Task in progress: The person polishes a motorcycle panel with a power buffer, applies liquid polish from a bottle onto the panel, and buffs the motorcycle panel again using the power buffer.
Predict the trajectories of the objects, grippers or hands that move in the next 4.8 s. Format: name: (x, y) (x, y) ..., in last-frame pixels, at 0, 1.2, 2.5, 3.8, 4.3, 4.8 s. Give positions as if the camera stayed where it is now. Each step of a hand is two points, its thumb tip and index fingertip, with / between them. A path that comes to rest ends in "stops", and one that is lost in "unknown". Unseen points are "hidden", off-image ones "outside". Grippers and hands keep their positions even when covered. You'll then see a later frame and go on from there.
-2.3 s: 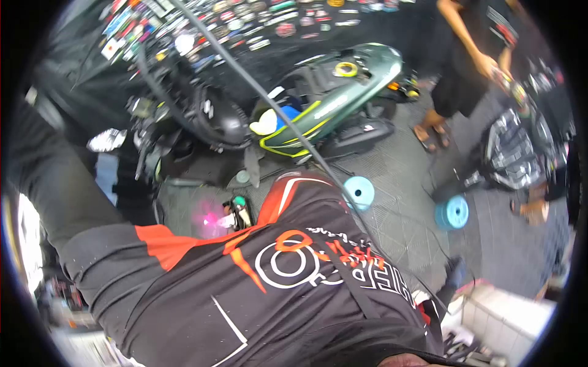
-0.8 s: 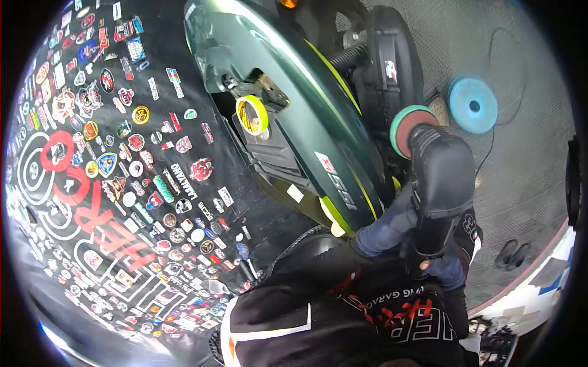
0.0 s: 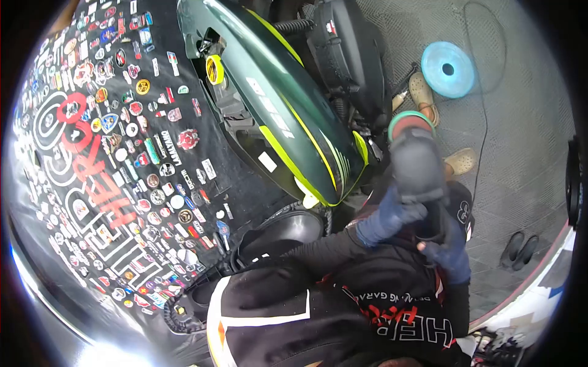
black power buffer with green and red pad: (418, 174) (237, 50) (217, 32) (344, 135) (268, 47) (273, 30)
left hand: (422, 211)/(436, 178) (200, 72)/(250, 29) (187, 54)/(231, 18) (353, 158)/(359, 136) (259, 61)/(273, 46) (257, 28)/(285, 17)
right hand: (419, 243)/(424, 198) (263, 104)/(280, 53) (235, 72)/(250, 21) (361, 194)/(362, 163) (276, 94)/(295, 59) (285, 76)/(306, 58)

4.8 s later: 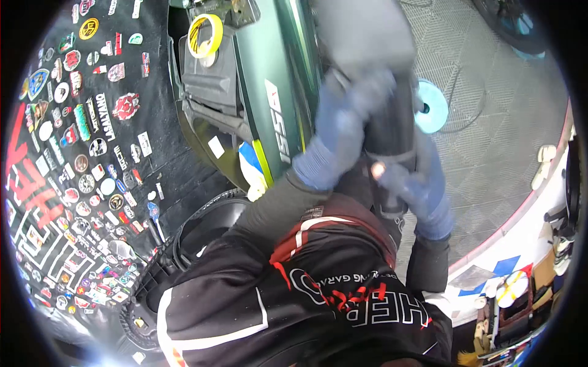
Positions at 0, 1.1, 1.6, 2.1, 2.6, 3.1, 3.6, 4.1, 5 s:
black power buffer with green and red pad: (379, 78) (348, 102) (351, 126) (352, 165) (332, 13) hidden (491, 61) hidden (122, 356)
left hand: (378, 75)/(399, 71) (373, 125)/(352, 94) (373, 147)/(358, 112) (361, 194)/(367, 167) (346, 25)/(362, 13) unknown
right hand: (377, 166)/(378, 122) (354, 177)/(330, 150) (358, 193)/(339, 165) (349, 221)/(367, 191) (356, 107)/(384, 48) outside (519, 156)/(485, 115) unknown

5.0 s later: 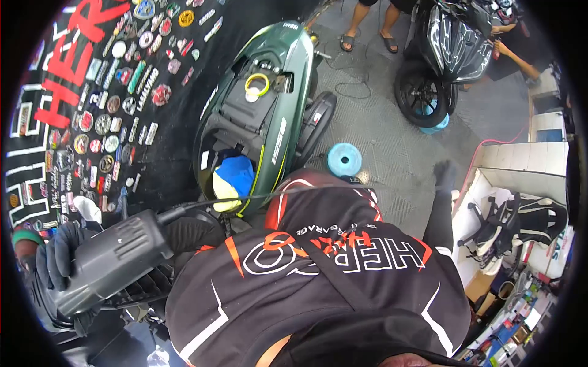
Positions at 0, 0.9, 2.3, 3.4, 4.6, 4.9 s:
black power buffer with green and red pad: (101, 264) (141, 309) outside (287, 241) (292, 240) (319, 222)
beige polish squeeze bottle: hidden hidden hidden (340, 193) (318, 167) (355, 112)
left hand: (68, 300)/(41, 268) (131, 347)/(96, 320) outside (295, 273)/(278, 237) (300, 245)/(293, 234) (324, 238)/(315, 224)
right hand: (448, 158)/(442, 158) (319, 161)/(316, 154) (308, 252)/(307, 245) (365, 209)/(367, 209) (312, 197)/(310, 196) (375, 161)/(371, 163)

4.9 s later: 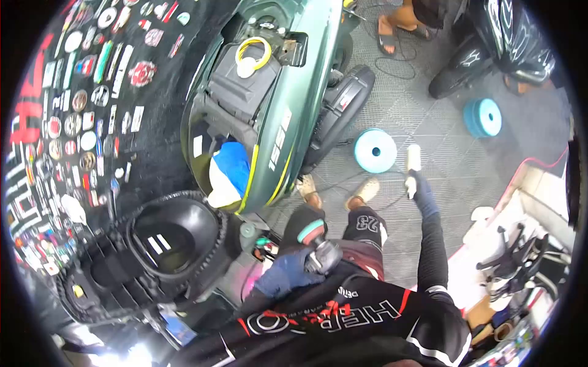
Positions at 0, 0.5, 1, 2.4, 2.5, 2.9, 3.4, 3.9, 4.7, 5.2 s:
black power buffer with green and red pad: (321, 252) (341, 237) (323, 211) (326, 215) (326, 216) (325, 215) (328, 214) (339, 224) (319, 269) (299, 283)
beige polish squeeze bottle: (413, 163) (551, 112) (431, 38) (443, 31) (437, 20) (432, 21) (436, 27) (444, 22) (380, 102) (320, 210)
left hand: (322, 277)/(317, 251) (340, 261)/(332, 240) (323, 231)/(318, 216) (320, 234)/(316, 216) (321, 235)/(316, 218) (323, 233)/(315, 218) (325, 229)/(319, 215) (336, 245)/(326, 227) (321, 282)/(316, 271) (304, 299)/(300, 290)
right hand: (412, 169)/(407, 170) (542, 107)/(517, 39) (310, 15)/outside (319, 13)/outside (321, 3)/outside (310, 5)/outside (310, 7)/outside (347, 12)/outside (260, 154)/(269, 125) (260, 218)/(253, 198)

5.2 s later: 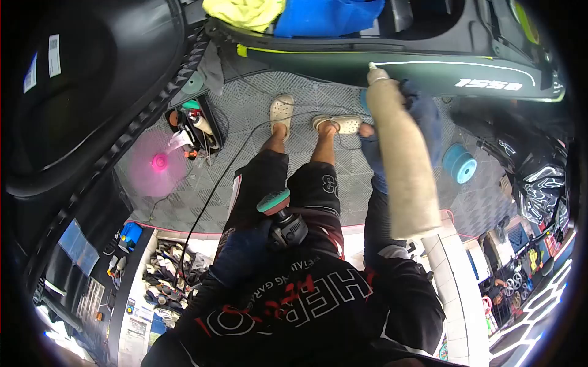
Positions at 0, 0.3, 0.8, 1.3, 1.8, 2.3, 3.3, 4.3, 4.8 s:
black power buffer with green and red pad: (287, 223) (271, 226) (272, 226) (280, 222) (300, 219) (344, 221) (364, 213) (332, 226) (476, 233)
beige polish squeeze bottle: (402, 156) (287, 135) (314, 151) (451, 170) (502, 167) (536, 156) hidden outside outside
left hand: (294, 254)/(283, 234) (282, 257)/(271, 238) (281, 259)/(270, 241) (292, 249)/(281, 228) (312, 240)/(298, 220) (348, 235)/(331, 214) (362, 242)/(346, 215) (333, 266)/(328, 205) (465, 269)/(477, 220)
right hand: (357, 111)/(397, 79) (266, 109)/(273, 80) (305, 125)/(307, 105) (423, 119)/(467, 116) (512, 149)/(522, 139) (547, 142)/(551, 138) unknown

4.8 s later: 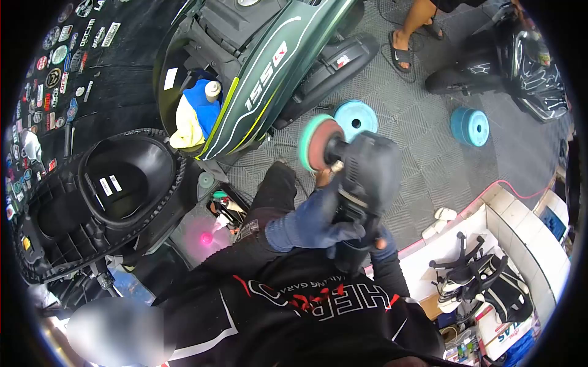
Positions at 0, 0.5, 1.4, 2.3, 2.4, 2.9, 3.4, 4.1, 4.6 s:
black power buffer with green and red pad: (360, 188) (375, 125) (341, 83) (297, 126) (299, 130) (284, 148) (291, 142) (337, 105) (325, 110)
left hand: (358, 234)/(358, 174) (351, 132)/(368, 114) (317, 82)/(334, 74) (281, 147)/(296, 126) (281, 154)/(293, 130) (269, 177)/(280, 148) (278, 180)/(286, 144) (307, 133)/(322, 98) (305, 144)/(317, 108)
right hand: (386, 230)/(353, 207) (375, 175)/(377, 159) (345, 132)/(347, 123) (294, 160)/(301, 153) (298, 167)/(305, 159) (278, 192)/(298, 161) (278, 191)/(300, 151) (315, 166)/(346, 134) (310, 162)/(331, 137)

